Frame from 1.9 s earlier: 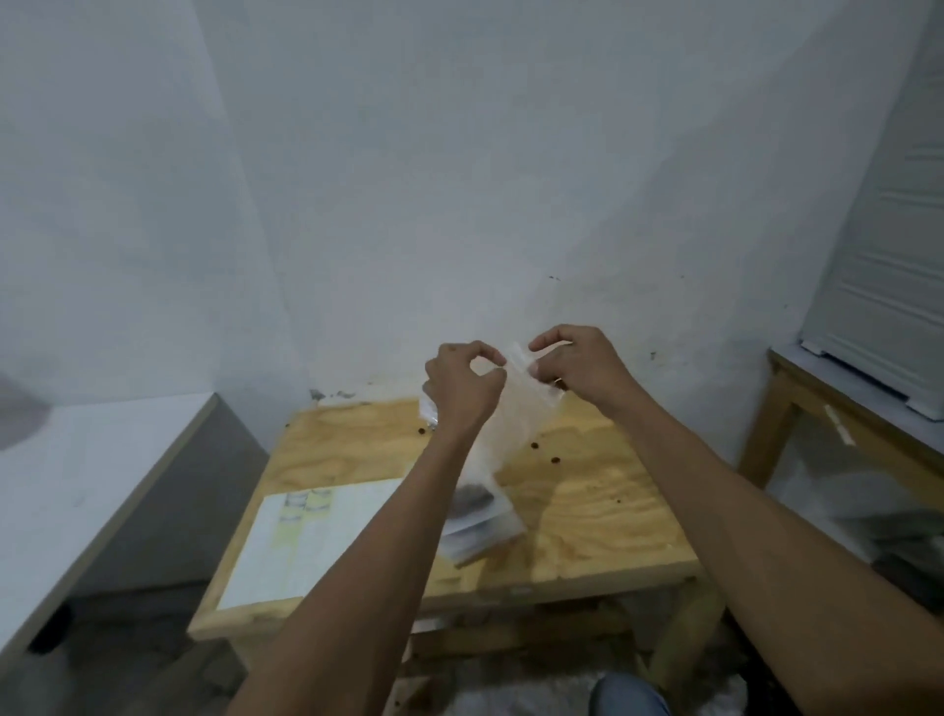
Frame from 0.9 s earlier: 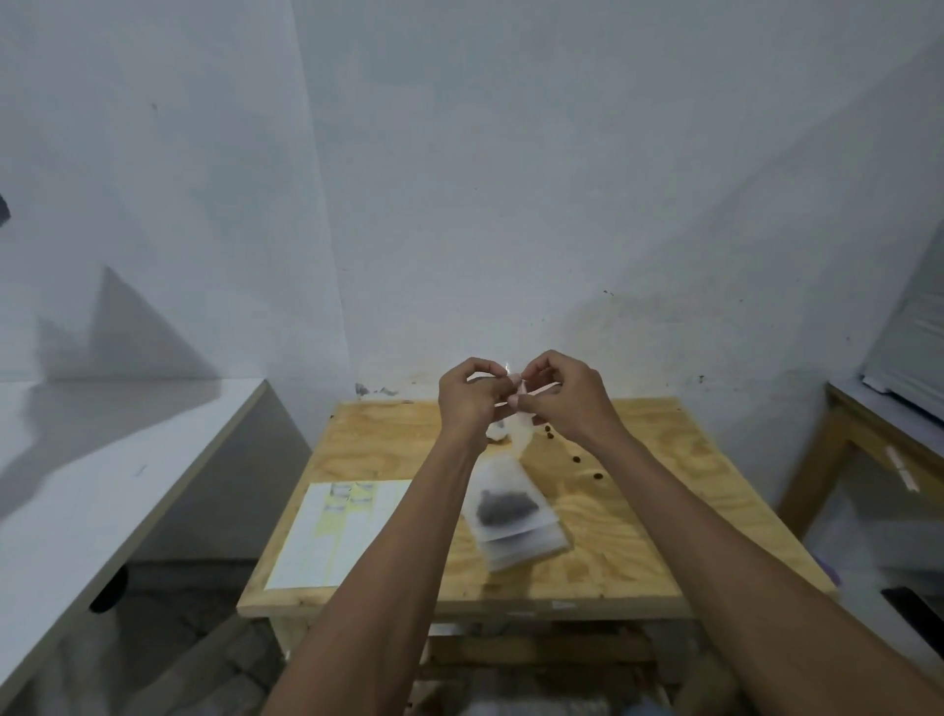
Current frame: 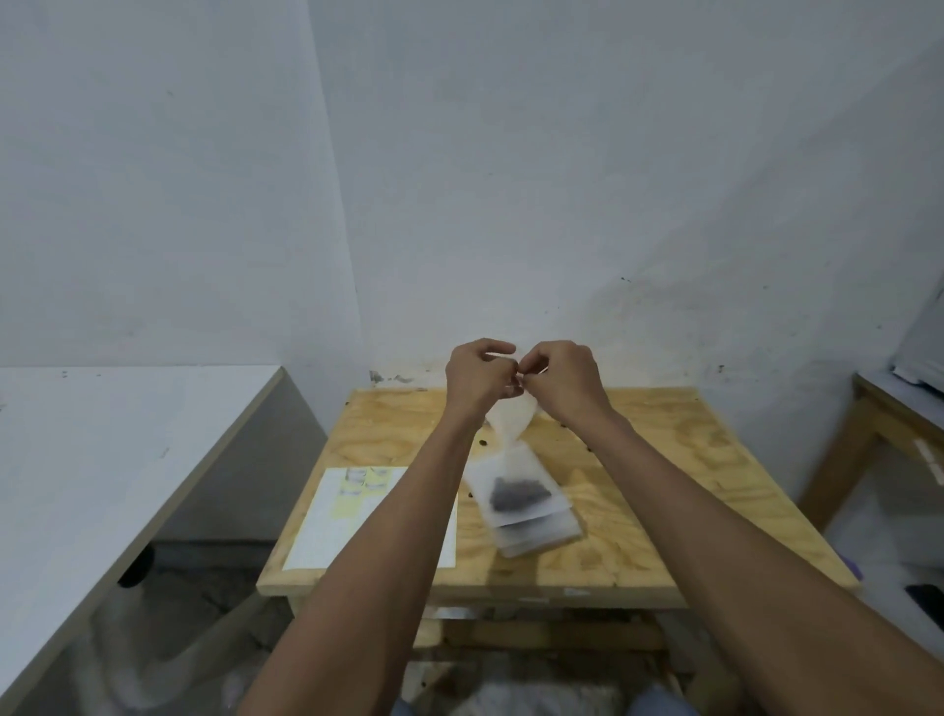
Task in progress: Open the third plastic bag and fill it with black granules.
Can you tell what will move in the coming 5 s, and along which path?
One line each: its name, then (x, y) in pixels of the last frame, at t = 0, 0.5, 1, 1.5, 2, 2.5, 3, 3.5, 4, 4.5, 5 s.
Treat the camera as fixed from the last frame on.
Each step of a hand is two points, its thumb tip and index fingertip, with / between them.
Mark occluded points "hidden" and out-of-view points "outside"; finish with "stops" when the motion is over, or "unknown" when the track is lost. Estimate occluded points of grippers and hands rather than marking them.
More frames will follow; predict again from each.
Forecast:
translucent zip pouch: (512, 409) (512, 406) (514, 412) (514, 384) (499, 376) (491, 378) (470, 401) (475, 399) (491, 402) (514, 375) (508, 370)
metal spoon: (541, 408) (541, 408) (541, 408) (541, 408) (541, 408) (541, 408) (541, 408) (515, 401) (524, 401) (533, 401) (531, 411)
left hand: (502, 379)/(513, 359) (497, 376)/(515, 364) (502, 384)/(518, 373) (521, 367)/(529, 344) (535, 362)/(498, 306) (521, 375)/(482, 314) (507, 393)/(483, 346) (503, 370)/(494, 354) (531, 370)/(521, 353) (546, 341)/(532, 326) (539, 342)/(527, 325)
right hand: (525, 378)/(517, 375) (527, 377)/(507, 372) (536, 379)/(518, 372) (550, 346)/(539, 331) (536, 333)/(520, 326) (495, 341)/(497, 346) (532, 357)/(531, 368) (527, 403)/(525, 400) (536, 399)/(526, 394) (554, 402)/(543, 404) (537, 409)/(540, 419)

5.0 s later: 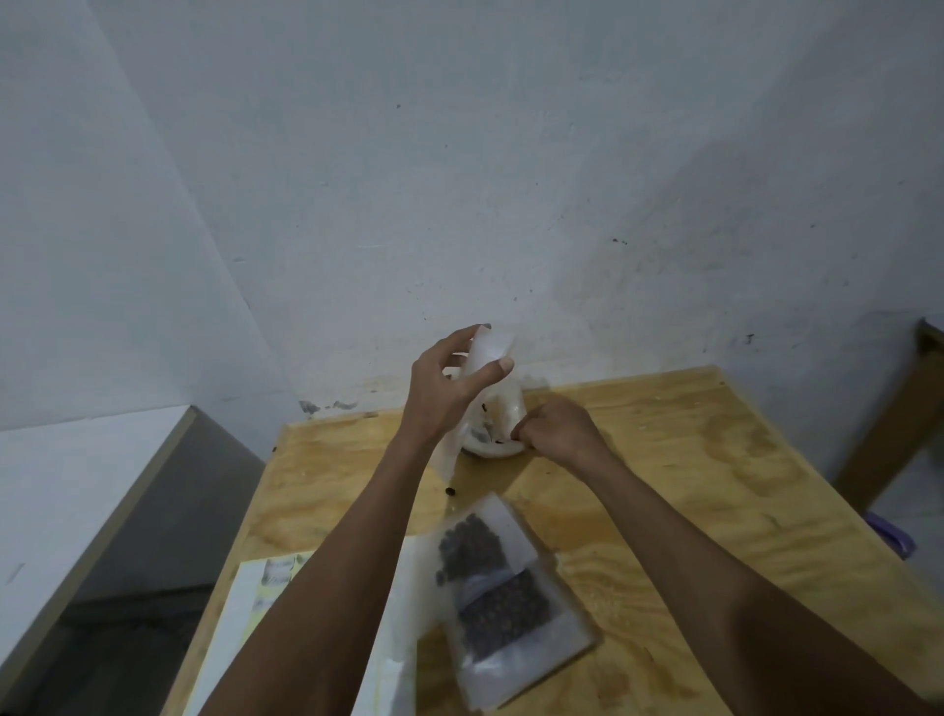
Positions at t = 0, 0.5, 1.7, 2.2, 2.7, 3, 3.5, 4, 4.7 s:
translucent zip pouch: (468, 399) (441, 417) (406, 457) (435, 425) (439, 423) (420, 452) (414, 468) (429, 460) (438, 468)
metal spoon: (509, 438) (487, 440) (483, 413) (486, 449) (489, 453) (493, 449) (506, 445) (490, 411) (510, 441)
clear plastic supply bag with rolled rim: (496, 424) (496, 424) (496, 424) (478, 437) (477, 439) (482, 440) (493, 435) (501, 440) (501, 440)
left hand: (505, 357)/(489, 326) (480, 387)/(465, 350) (450, 450)/(419, 392) (458, 377)/(445, 357) (465, 377)/(446, 354) (467, 431)/(446, 383) (460, 467)/(438, 410) (480, 457)/(448, 391) (475, 428)/(455, 402)
right hand: (518, 435)/(523, 444) (510, 440)/(514, 446) (523, 401)/(511, 410) (510, 448)/(506, 458) (501, 449)/(494, 457) (510, 448)/(518, 461) (536, 444)/(536, 460) (533, 412)/(542, 429) (547, 440)/(532, 438)

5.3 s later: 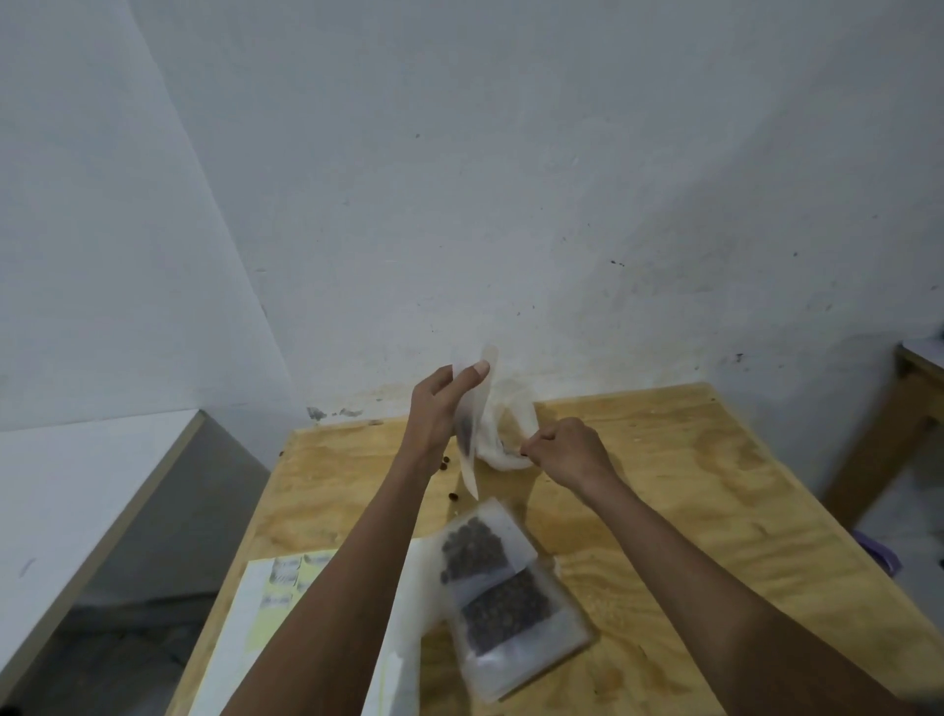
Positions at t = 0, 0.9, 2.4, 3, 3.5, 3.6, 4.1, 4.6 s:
translucent zip pouch: (470, 418) (443, 471) (471, 385) (439, 441) (441, 456) (440, 455) (441, 464) (486, 449)
metal spoon: (516, 450) (523, 439) (525, 453) (509, 457) (504, 395) (493, 403) (512, 452) (514, 439)
clear plastic supply bag with rolled rim: (507, 433) (507, 433) (515, 434) (485, 448) (488, 473) stops
left hand: (491, 370)/(451, 402) (489, 448)/(456, 409) (471, 341)/(492, 361) (462, 387)/(438, 416) (487, 448)/(438, 392) (488, 448)/(438, 390) (474, 416)/(449, 396) (540, 417)/(502, 362)
right hand: (530, 451)/(530, 457) (562, 442)/(562, 450) (556, 456)/(563, 468) (537, 458)/(550, 480) (541, 404)/(548, 422) (532, 400)/(528, 414) (539, 448)/(533, 453) (531, 450)/(518, 463)

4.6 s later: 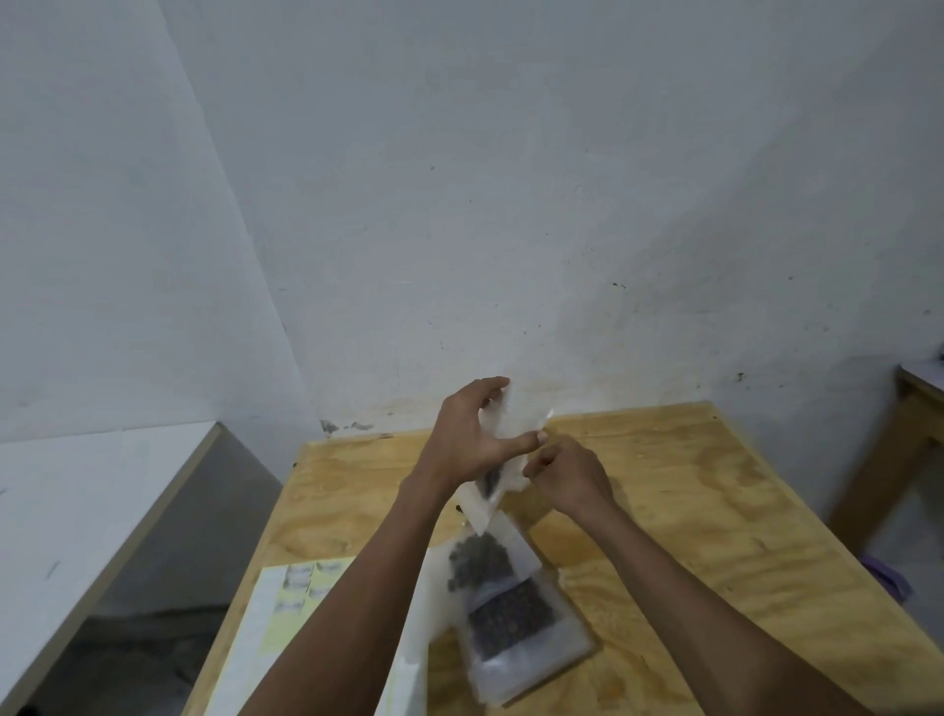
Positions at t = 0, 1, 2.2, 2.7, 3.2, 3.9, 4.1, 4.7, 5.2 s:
translucent zip pouch: (493, 461) (437, 469) (464, 437) (444, 460) (415, 448) (422, 469) (430, 468) (440, 450) (424, 448)
metal spoon: (520, 453) (523, 426) hidden (509, 470) (507, 451) (478, 469) stops
clear plastic supply bag with rolled rim: (522, 452) (522, 452) (494, 448) (492, 457) (484, 453) (470, 463) stops
left hand: (545, 430)/(508, 378) (477, 467)/(443, 405) (478, 399)/(475, 421) (456, 404)/(455, 427) (420, 392)/(407, 422) (437, 407)/(429, 423) (451, 410)/(430, 430) (448, 394)/(452, 412) (435, 397)/(439, 410)
right hand: (536, 464)/(524, 476) (560, 432)/(563, 444) (529, 470)/(534, 477) (536, 475)/(546, 478) (544, 448)/(540, 466) (517, 461)/(502, 460) (509, 464)/(504, 470) (508, 479)/(497, 487) (514, 469)/(508, 488)

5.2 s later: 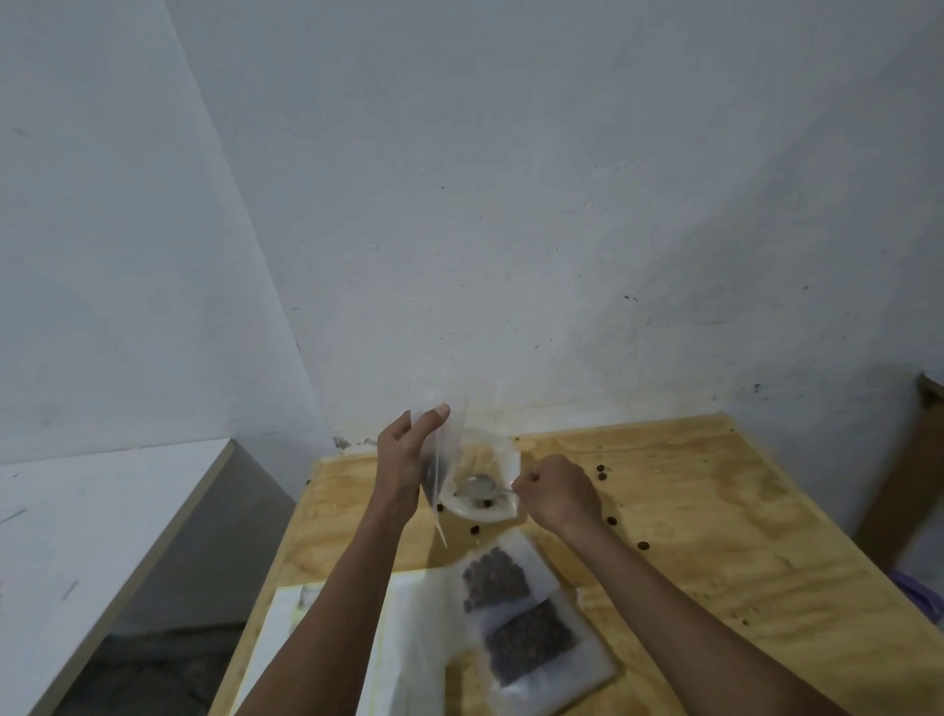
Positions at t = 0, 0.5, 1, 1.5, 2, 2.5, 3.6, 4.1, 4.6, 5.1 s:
translucent zip pouch: (438, 465) (432, 480) (432, 485) (458, 468) (449, 474) (456, 483) (431, 490) (432, 496) (443, 492) (449, 495)
metal spoon: (493, 489) (495, 458) (518, 480) (518, 495) (524, 486) (531, 423) (486, 492) (492, 453) (498, 493) (513, 484)
clear plastic supply bag with rolled rim: (482, 478) (482, 478) (490, 481) (499, 480) (500, 480) (508, 473) (473, 503) (485, 474) (497, 480) (513, 472)
left hand: (449, 414)/(452, 426) (450, 430)/(444, 449) (454, 437)/(450, 445) (462, 408)/(475, 423) (464, 419)/(464, 429) (496, 467)/(453, 418) (447, 429)/(434, 459) (452, 434)/(453, 446) (467, 425)/(461, 436) (478, 429)/(473, 443)
right hand: (528, 485)/(522, 505) (530, 470)/(510, 456) (547, 473)/(542, 479) (546, 489)/(542, 508) (557, 494)/(558, 495) (566, 428)/(576, 439) (521, 480)/(509, 488) (532, 463)/(512, 452) (537, 494)/(520, 487) (549, 482)/(542, 498)

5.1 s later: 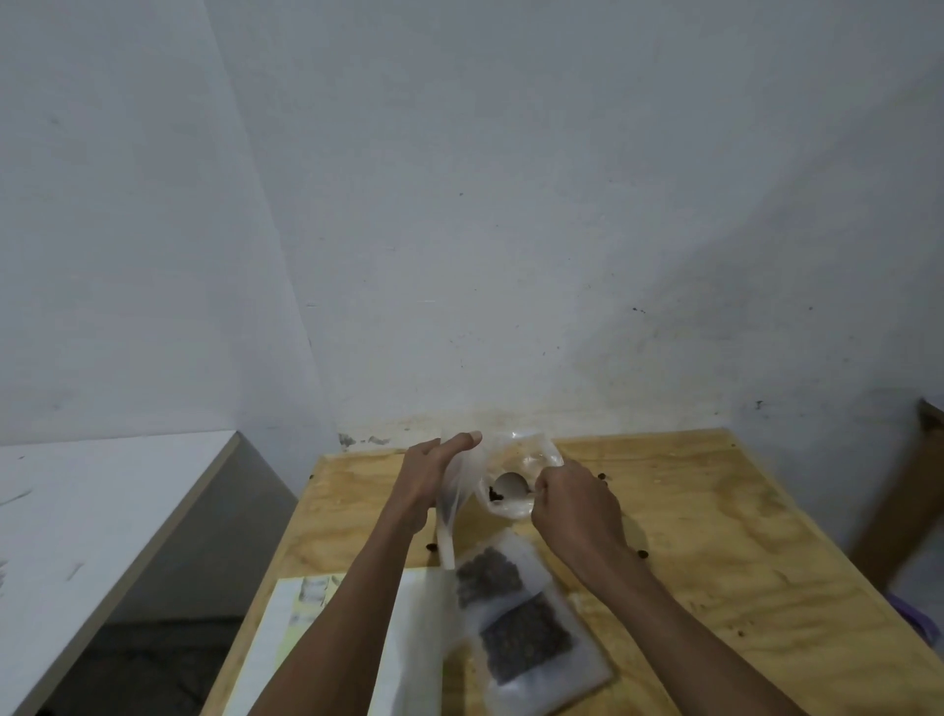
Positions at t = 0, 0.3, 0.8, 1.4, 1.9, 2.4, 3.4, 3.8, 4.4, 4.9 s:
translucent zip pouch: (453, 495) (464, 486) (483, 464) (481, 466) (458, 472) (467, 474) (473, 463) (485, 460) (513, 458) (514, 462)
metal spoon: (516, 487) (521, 486) (540, 495) (537, 494) (549, 451) (502, 441) (601, 478) (594, 481) (618, 519) (618, 519)
clear plastic supply bag with rolled rim: (516, 475) (523, 473) (543, 463) (530, 478) stops
left hand: (485, 431)/(478, 445) (501, 424)/(487, 433) (486, 412)/(508, 434) (499, 415)/(497, 424) (479, 425)/(467, 425) (513, 468)/(470, 409) (514, 447)/(461, 395) (527, 444)/(476, 394) (502, 388)/(465, 320) (492, 375)/(492, 362)
right hand: (552, 487)/(544, 502) (556, 490)/(541, 486) (557, 498)/(542, 503) (557, 500)/(556, 507) (578, 458)/(583, 469) (541, 428)/(527, 441) (624, 481)/(613, 483) (605, 466)/(597, 469) (549, 381)/(552, 381) (515, 372)/(512, 361)

